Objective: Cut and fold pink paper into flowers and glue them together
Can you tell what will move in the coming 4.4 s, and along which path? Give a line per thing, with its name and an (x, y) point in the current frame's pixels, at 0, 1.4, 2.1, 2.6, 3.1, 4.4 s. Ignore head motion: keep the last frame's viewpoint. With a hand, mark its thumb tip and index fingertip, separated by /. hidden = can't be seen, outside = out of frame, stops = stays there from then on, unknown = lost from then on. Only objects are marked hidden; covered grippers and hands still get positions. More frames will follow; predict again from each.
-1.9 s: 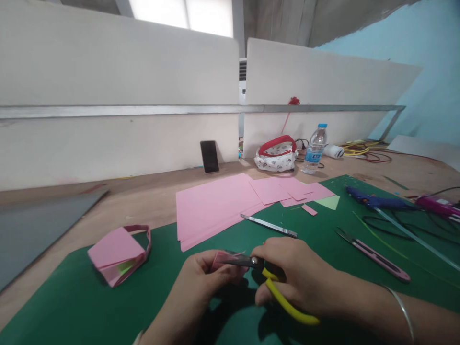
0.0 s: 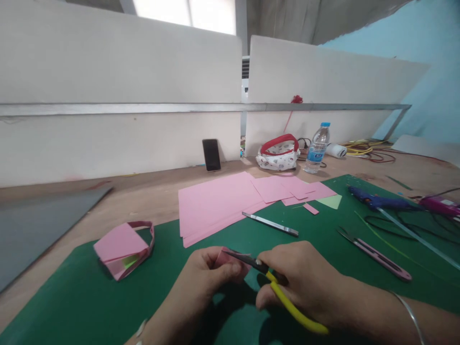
scissors with yellow and red handles: (271, 276) (269, 286) (269, 288) (279, 260) (279, 250) (302, 213)
small folded pink paper: (231, 262) (240, 281) (241, 281) (242, 276) (247, 282) (245, 275)
left hand: (245, 267)/(244, 274) (254, 285)/(251, 292) (253, 285)/(250, 294) (257, 278)/(256, 285) (251, 254)/(259, 274) (267, 288)/(258, 289)
right hand: (253, 315)/(271, 283) (246, 318)/(266, 290) (247, 322)/(272, 292) (255, 267)/(273, 261) (259, 276)/(255, 257) (258, 274)/(262, 281)

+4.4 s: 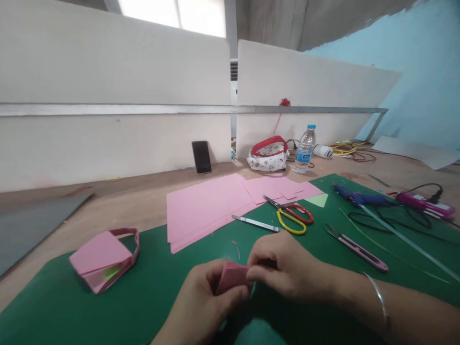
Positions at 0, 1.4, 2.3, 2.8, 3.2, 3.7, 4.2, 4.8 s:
scissors with yellow and red handles: (289, 213) (289, 213) (283, 213) (264, 227) (255, 240) (244, 268) stops
small folded pink paper: (234, 278) (240, 259) (225, 259) (229, 261) (224, 258) (210, 247) stops
left hand: (256, 289)/(247, 291) (254, 292)/(255, 293) (240, 270)/(237, 261) (246, 270)/(245, 263) (238, 259)/(239, 259) (225, 246)/(223, 246) stops
right hand: (247, 275)/(251, 282) (247, 265)/(243, 268) (295, 216)/(286, 215) (251, 246)/(248, 223) (244, 264)/(239, 234) (242, 300)/(235, 260) (235, 299)/(239, 268) (231, 295)/(245, 277)

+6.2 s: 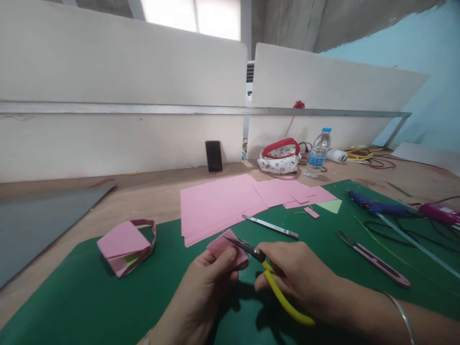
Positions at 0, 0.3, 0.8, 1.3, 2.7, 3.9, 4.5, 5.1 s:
scissors with yellow and red handles: (267, 266) (270, 266) (270, 267) (274, 266) (277, 274) (281, 270) (279, 268) (280, 272)
small folded pink paper: (227, 248) (228, 249) (227, 249) (234, 253) (240, 267) (244, 262) stops
left hand: (241, 247)/(241, 248) (241, 248)/(241, 252) (243, 249)/(243, 258) (250, 257)/(250, 265) (251, 273)/(250, 284) (242, 255)/(249, 258) (243, 254)/(250, 255) (244, 255)/(251, 259)
right hand: (252, 287)/(263, 271) (255, 289)/(266, 270) (257, 285)/(269, 274) (260, 290)/(272, 275) (267, 311)/(267, 270) (268, 296)/(284, 274) (268, 286)/(280, 270) (264, 301)/(279, 274)

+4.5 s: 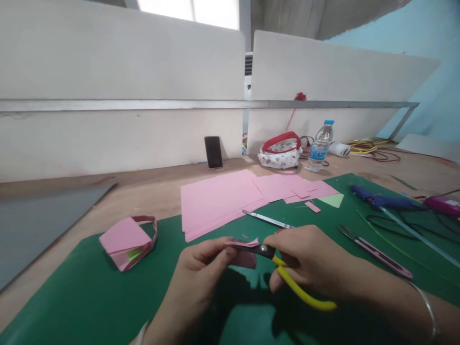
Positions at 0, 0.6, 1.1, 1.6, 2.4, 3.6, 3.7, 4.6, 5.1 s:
scissors with yellow and red handles: (278, 262) (278, 266) (278, 265) (292, 210) (302, 212) stops
small folded pink paper: (243, 256) (244, 259) (245, 259) (244, 255) (249, 251) (258, 275) (260, 277) (257, 264) (247, 274)
left hand: (242, 249)/(249, 250) (243, 250)/(249, 253) (245, 251)/(251, 258) (242, 245)/(249, 250) (252, 257)/(254, 242) (253, 248)/(246, 227) (256, 253)/(246, 226) (251, 248)/(240, 229) (253, 252)/(250, 239)
right hand: (268, 279)/(279, 264) (263, 294)/(279, 267) (266, 293)/(279, 265) (294, 216)/(292, 207) (260, 241)/(248, 249) (261, 300)/(240, 242) (259, 301)/(240, 241) (260, 264)/(244, 251) (254, 259)/(245, 253)

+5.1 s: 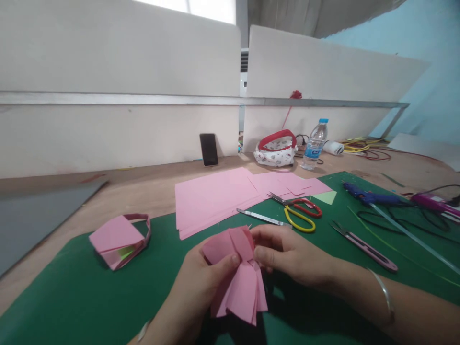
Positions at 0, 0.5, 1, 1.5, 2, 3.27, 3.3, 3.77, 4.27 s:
small folded pink paper: (241, 270) (242, 268) (253, 268) (249, 260) (251, 265) (249, 274) (247, 272) (245, 267) (239, 259)
left hand: (246, 248)/(244, 235) (246, 250)/(245, 238) (247, 240)/(254, 238) (243, 251)/(243, 239) (231, 250)/(241, 254) (248, 256)/(247, 265) (247, 255)/(247, 264) (248, 260)/(245, 261) (247, 252)/(243, 249)
right hand: (248, 255)/(238, 250) (246, 249)/(244, 251) (256, 258)/(248, 250) (259, 261)/(249, 247) (261, 255)/(252, 255) (252, 267)/(254, 274) (253, 270)/(255, 276) (255, 266)/(263, 274) (255, 261)/(262, 266)

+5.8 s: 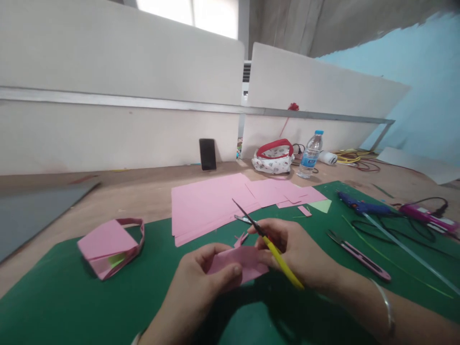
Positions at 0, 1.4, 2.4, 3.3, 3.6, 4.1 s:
scissors with yellow and red handles: (269, 243) (281, 243) (279, 261) stops
small folded pink paper: (241, 264) (218, 249) stops
left hand: (245, 263)/(239, 261) (225, 245)/(223, 238) (227, 246)/(225, 240) (226, 245)/(225, 237) (225, 245)/(223, 235) (227, 247)/(225, 240)
right hand: (253, 264)/(250, 239) (264, 254)/(270, 267) (265, 279)/(286, 292) (265, 279)/(287, 286) stops

